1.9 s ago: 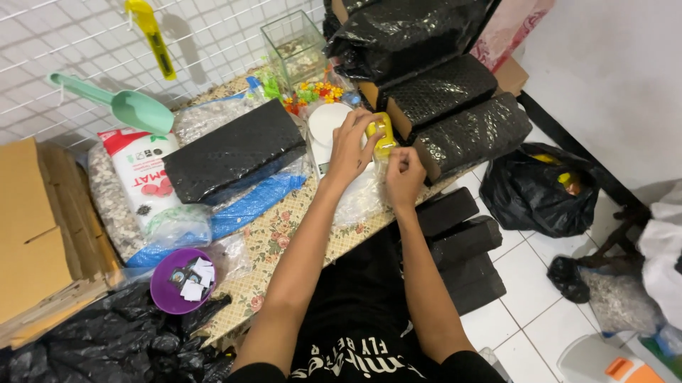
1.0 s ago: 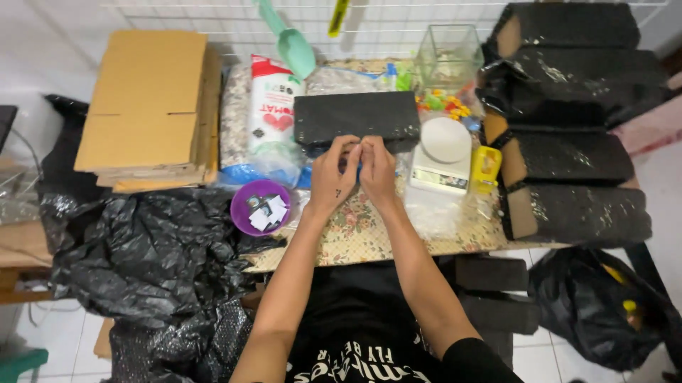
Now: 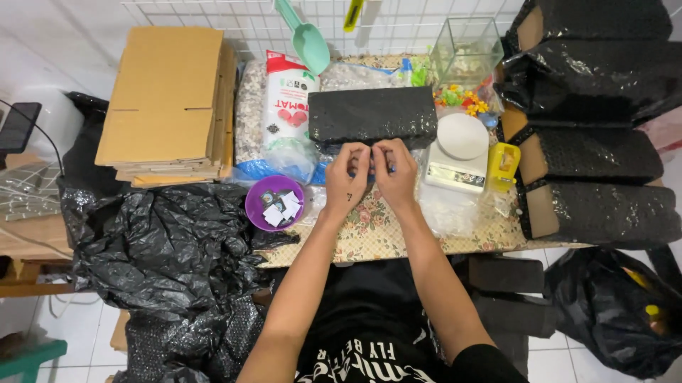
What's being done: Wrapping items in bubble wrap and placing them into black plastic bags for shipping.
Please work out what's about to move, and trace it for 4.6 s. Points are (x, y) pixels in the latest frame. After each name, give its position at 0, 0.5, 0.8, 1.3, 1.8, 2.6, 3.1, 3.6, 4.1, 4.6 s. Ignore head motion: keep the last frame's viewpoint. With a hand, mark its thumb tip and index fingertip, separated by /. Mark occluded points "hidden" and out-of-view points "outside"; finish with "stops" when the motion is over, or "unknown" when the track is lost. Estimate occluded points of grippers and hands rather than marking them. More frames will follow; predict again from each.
black bubble-wrapped box: (372, 117) (370, 118) (371, 115) (372, 109) (369, 101) (382, 72) (376, 118) (378, 130) (374, 126) (374, 115)
left hand: (367, 151)/(369, 151) (374, 140)/(372, 121) (361, 153)/(371, 115) (357, 147)/(368, 103) (351, 121)/(371, 87) (365, 113)/(361, 55) (385, 135)/(353, 100) (376, 137)/(357, 110) (395, 146)/(372, 110) (378, 147)/(387, 109)
right hand: (375, 146)/(375, 146) (420, 128)/(423, 128) (381, 151)/(387, 128) (390, 134)/(369, 102) (389, 131)/(382, 80) (388, 113)/(431, 101) (397, 120)/(458, 88) (386, 128)/(437, 95) (404, 131)/(437, 108) (412, 131)/(421, 122)

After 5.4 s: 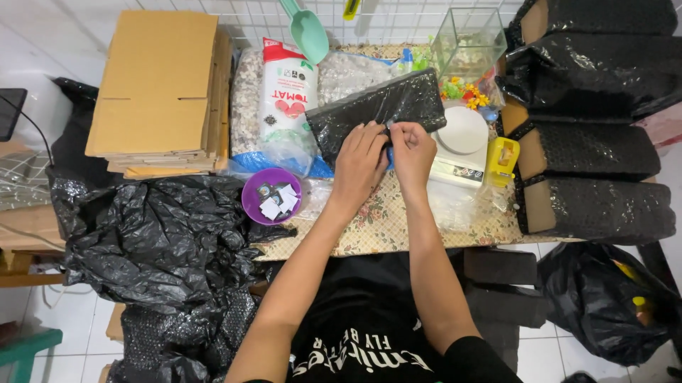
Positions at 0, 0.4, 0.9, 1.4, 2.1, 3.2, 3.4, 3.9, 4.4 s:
black bubble-wrapped box: (375, 115) (377, 114) (376, 115) (376, 116) (378, 116) (444, 140) (476, 143) (616, 164) (667, 133)
left hand: (385, 148)/(386, 138) (387, 149)/(387, 140) (387, 148)/(386, 142) (384, 146)/(383, 129) (372, 157)/(376, 123) (358, 158)/(360, 129) (429, 177)/(387, 132) (572, 165)/(527, 132) (643, 130)/(578, 105)
right hand: (395, 126)/(394, 126) (394, 125)/(392, 127) (390, 127)/(394, 131) (397, 126)/(408, 129) (418, 145)/(420, 144) (461, 149)/(492, 139) (499, 151)/(532, 149) (610, 181)/(658, 204) (640, 149)/outside

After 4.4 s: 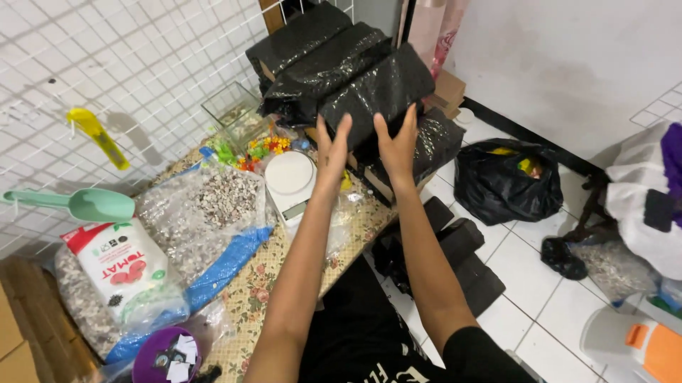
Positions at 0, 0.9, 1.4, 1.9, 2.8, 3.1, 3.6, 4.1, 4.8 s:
left hand: (351, 114)/(320, 117) (340, 139)/(331, 126) (324, 165)/(312, 143) (346, 127)/(328, 108) (277, 176)/(279, 164) (216, 233)/(219, 222) (115, 312)/(118, 297) (123, 345)/(125, 335) (138, 333)/(130, 315)
right hand: (375, 116)/(413, 104) (375, 130)/(393, 110) (371, 149)/(392, 132) (352, 135)/(382, 108) (337, 161)/(328, 155) (281, 201)/(272, 198) (165, 268)/(153, 273) (149, 322)/(139, 329) (146, 315)/(143, 315)

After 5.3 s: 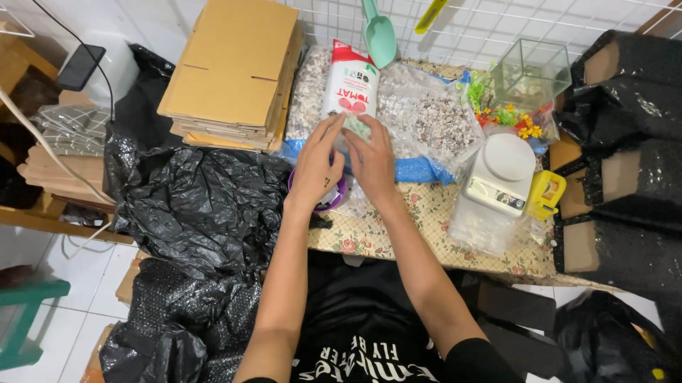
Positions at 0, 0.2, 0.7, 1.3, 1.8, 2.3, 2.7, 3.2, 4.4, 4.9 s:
clear plastic bag: hidden (352, 132) (349, 129) (370, 130) (440, 143) (437, 123) (417, 102) (418, 97) (423, 110) (422, 115)
left hand: (335, 152)/(346, 115) (336, 150)/(352, 125) (336, 144)/(352, 123) (337, 128)/(339, 127) (336, 122)/(353, 123) (442, 112)/(440, 107) (404, 90)/(395, 84) (409, 90)/(405, 83) (412, 93)/(412, 96) (420, 92)/(400, 97)
right hand: (348, 139)/(345, 133) (348, 137)/(347, 137) (350, 137)/(347, 137) (404, 107)/(393, 108) (492, 88)/(492, 83) (468, 92)/(478, 73) (434, 108)/(444, 83) (426, 109)/(436, 91) (443, 98)/(438, 101) (439, 100)/(436, 97)

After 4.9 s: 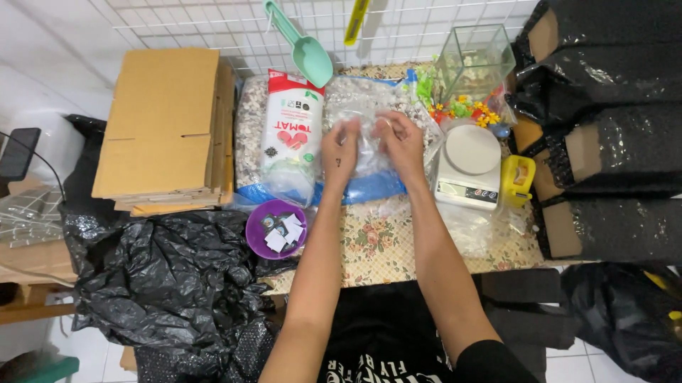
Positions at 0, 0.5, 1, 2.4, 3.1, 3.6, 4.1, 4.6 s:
clear plastic bag: (368, 136) (369, 122) (356, 124) (387, 129) (374, 149) (370, 144) (363, 124) (364, 127)
left hand: (357, 115)/(344, 119) (363, 119)/(362, 117) (355, 116)/(356, 123) (325, 122)/(351, 120) (361, 120)/(357, 144) (351, 123)/(357, 132) (365, 124)/(341, 104) (352, 120)/(350, 112)
right hand: (379, 119)/(376, 116) (391, 117)/(387, 111) (374, 128)/(375, 130) (433, 103)/(435, 102) (384, 121)/(383, 131) (380, 119)/(377, 124) (385, 122)/(381, 133) (381, 122)/(381, 117)

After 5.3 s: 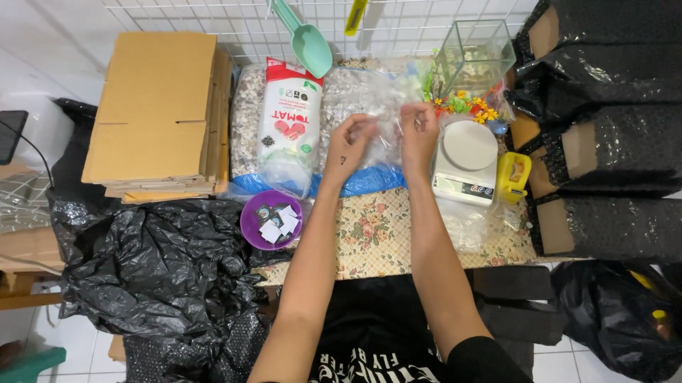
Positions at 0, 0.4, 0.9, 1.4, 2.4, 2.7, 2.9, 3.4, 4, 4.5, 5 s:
clear plastic bag: (382, 115) (378, 113) (388, 104) (386, 112) (381, 115) (370, 99) (361, 98) (363, 95) (362, 103) (359, 111) (361, 126)
left hand: (378, 121)/(377, 116) (361, 109)/(360, 110) (374, 121)/(342, 87) (348, 110)/(349, 109) (321, 112)/(323, 99) (385, 128)/(370, 109) (372, 121)/(373, 116) (375, 124)/(381, 120) (356, 116)/(358, 114) (346, 112)/(342, 102) (374, 134)/(365, 117)
right hand: (409, 103)/(409, 109) (372, 118)/(375, 114) (390, 108)/(393, 103) (371, 119)/(384, 123) (441, 102)/(435, 101) (415, 112)/(415, 108) (382, 114)/(389, 112) (386, 115)/(385, 114) (392, 111)/(392, 103) (381, 122)/(381, 109) (385, 114)/(382, 114)

